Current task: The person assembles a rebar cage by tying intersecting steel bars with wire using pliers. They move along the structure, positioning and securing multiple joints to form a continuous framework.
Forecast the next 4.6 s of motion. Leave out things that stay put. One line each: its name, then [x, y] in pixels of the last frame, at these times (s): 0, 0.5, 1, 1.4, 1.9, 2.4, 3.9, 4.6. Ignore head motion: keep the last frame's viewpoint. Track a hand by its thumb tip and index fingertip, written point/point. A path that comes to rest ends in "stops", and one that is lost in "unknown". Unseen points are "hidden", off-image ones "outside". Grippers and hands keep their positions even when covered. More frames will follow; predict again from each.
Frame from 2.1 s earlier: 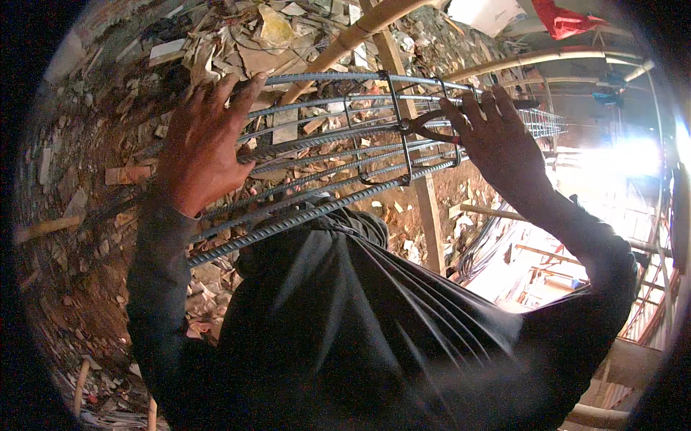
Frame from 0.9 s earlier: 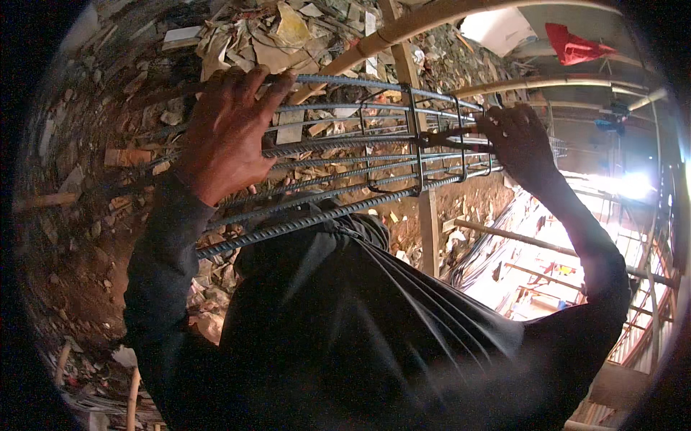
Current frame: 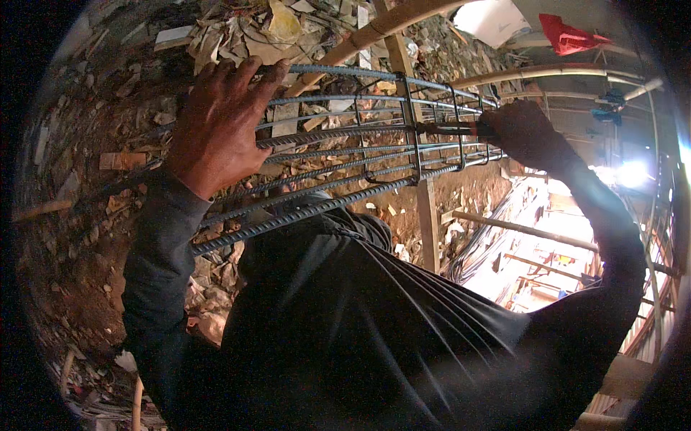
black pincer pliers with red-banded handles: [451, 129] [453, 130] [452, 127] [453, 132] [454, 122] [451, 136] [507, 182] [475, 247]
left hand: [259, 134]/[283, 62] [257, 131]/[282, 64] [255, 136]/[284, 63] [256, 134]/[286, 64] [258, 137]/[282, 65] [256, 136]/[280, 64] [223, 140]/[270, 57] [422, 192]/[426, 177]
right hand: [480, 135]/[490, 126] [477, 153]/[487, 156] [487, 126]/[486, 109] [489, 155]/[498, 158] [496, 129]/[481, 100] [483, 161]/[475, 159] [503, 203]/[486, 184] [457, 253]/[454, 246]

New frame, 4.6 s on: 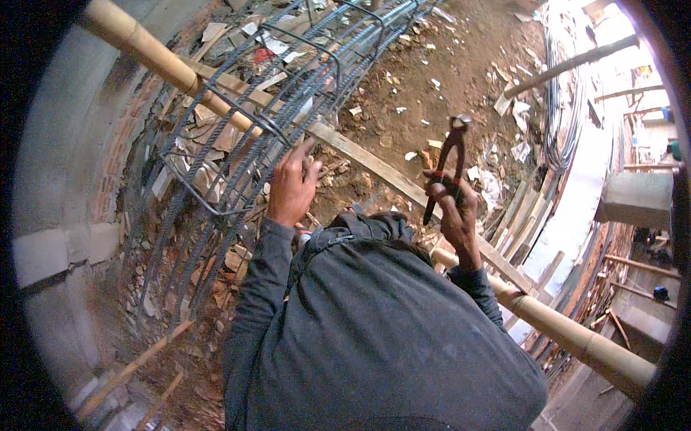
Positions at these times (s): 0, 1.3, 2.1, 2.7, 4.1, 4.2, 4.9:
black pincer pliers with red-banded handles: [448, 164] [425, 201] [396, 181] [397, 176] stops
left hand: [317, 162]/[310, 143] [276, 216]/[278, 213] [322, 274]/[321, 268] [333, 302]/[329, 300] [348, 242]/[344, 243] [350, 237]/[345, 236] [348, 222]/[351, 216]
right hand: [437, 185]/[431, 176] [422, 206]/[409, 196] [399, 179]/[398, 162] [325, 269]/[321, 260] [310, 204]/[309, 197] [316, 196]/[311, 190] [364, 191]/[359, 181]

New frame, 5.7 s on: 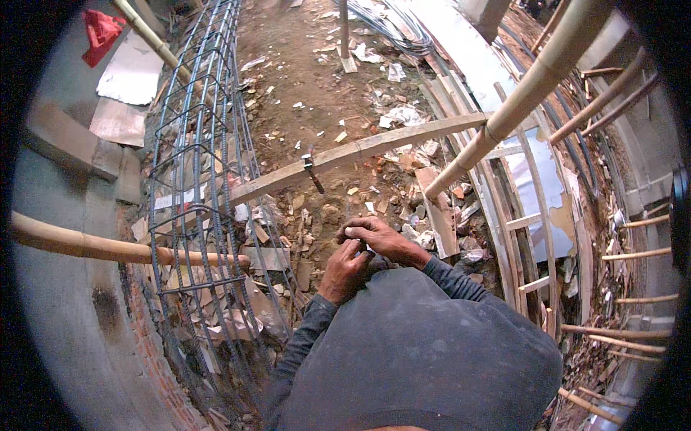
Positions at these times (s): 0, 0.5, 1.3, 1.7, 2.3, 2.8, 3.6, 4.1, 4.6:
left hand: [367, 261]/[368, 252] [372, 220]/[368, 209] [475, 83]/[467, 76] [479, 47]/[490, 65] [485, 64]/[491, 82] [508, 84]/[498, 89] [513, 165]/[492, 167] [480, 120]/[485, 125] [324, 169]/[327, 186]
right hand: [348, 230]/[341, 234] [415, 212]/[406, 214] [467, 210]/[465, 209] [545, 207]/[541, 208] [536, 151]/[534, 152] [511, 89]/[508, 90] [444, 64]/[439, 66] [385, 37]/[380, 40] [362, 47]/[357, 52]

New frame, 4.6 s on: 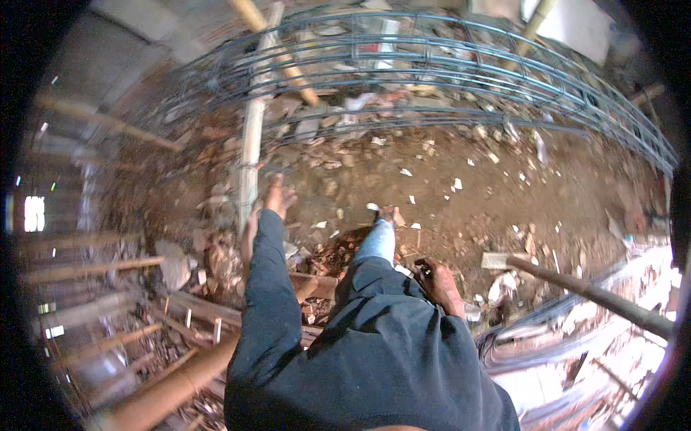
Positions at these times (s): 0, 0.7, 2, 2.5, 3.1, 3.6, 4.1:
black pincer pliers with red-banded handles: [254, 166] [235, 144] [656, 180] hidden hidden [666, 148] [663, 143]
left hand: [280, 181]/[279, 181] [255, 130]/[260, 141] [629, 178]/[628, 176] [663, 180]/[661, 177] [659, 155]/[654, 143] [656, 147]/[653, 143] [655, 146]/[653, 142]
right hand: [417, 271]/[417, 263] [438, 213]/[438, 211] [634, 186]/[633, 183] [660, 187]/[657, 184] [669, 209]/[666, 208] [667, 196]/[663, 197] [671, 184]/[669, 184]

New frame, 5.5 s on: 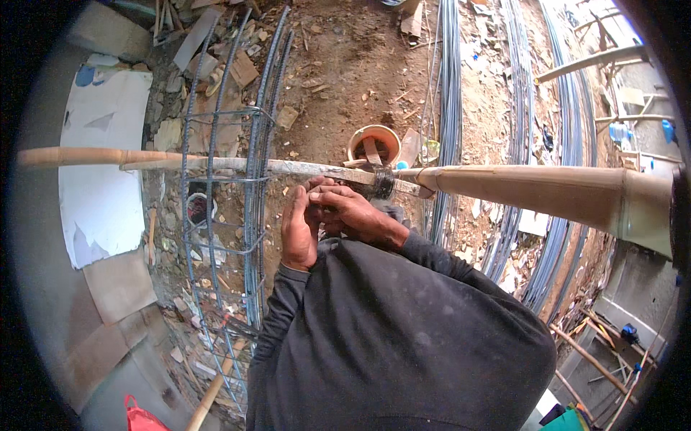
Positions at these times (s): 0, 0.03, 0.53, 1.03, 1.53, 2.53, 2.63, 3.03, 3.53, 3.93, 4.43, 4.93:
thin strand of tie wire: hidden hidden hidden hidden hidden [401, 177] [405, 179] [437, 194] [298, 218] [276, 201] [343, 175] [351, 183]
left hand: [296, 185]/[319, 178] [300, 183]/[323, 177] [288, 195]/[300, 194] [297, 195]/[309, 199] [312, 197]/[323, 193] [313, 200]/[322, 201] [315, 200]/[324, 200] [333, 193]/[345, 197] [307, 152]/[319, 166] [268, 169]/[277, 177] [310, 204]/[317, 210] [323, 219]/[328, 217]
right hand: [319, 185]/[310, 191] [317, 189]/[307, 194] [388, 165]/[394, 164] [400, 166]/[404, 172] [398, 173]/[403, 174] [403, 178]/[403, 178] [412, 178]/[412, 179] [451, 196]/[455, 200] [297, 286]/[295, 278] [290, 246]/[286, 226] [411, 117]/[382, 95] [404, 132]/[389, 119]

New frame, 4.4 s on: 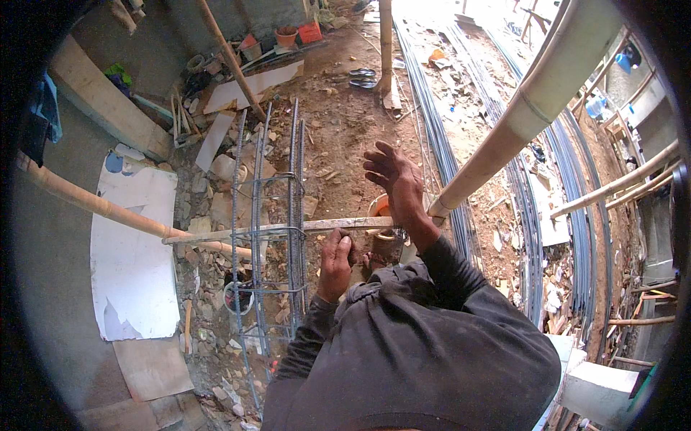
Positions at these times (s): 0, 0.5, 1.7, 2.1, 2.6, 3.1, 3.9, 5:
thin strand of tie wire: [365, 205] [373, 210] [375, 202] [332, 188] [316, 192] [315, 199] [350, 202] [330, 201]
left hand: [345, 236]/[351, 242] [357, 246]/[361, 247] [358, 251]/[365, 242] [297, 211]/[300, 210] [312, 201]/[312, 198] [313, 205]/[311, 202] [344, 220]/[346, 215] [327, 205]/[329, 198]
right hand: [398, 148]/[377, 144] [397, 160]/[387, 158] [398, 158]/[389, 155] [373, 153]/[364, 151] [324, 189]/[316, 193] [325, 197]/[322, 201] [364, 181]/[359, 183] [334, 206]/[330, 209]

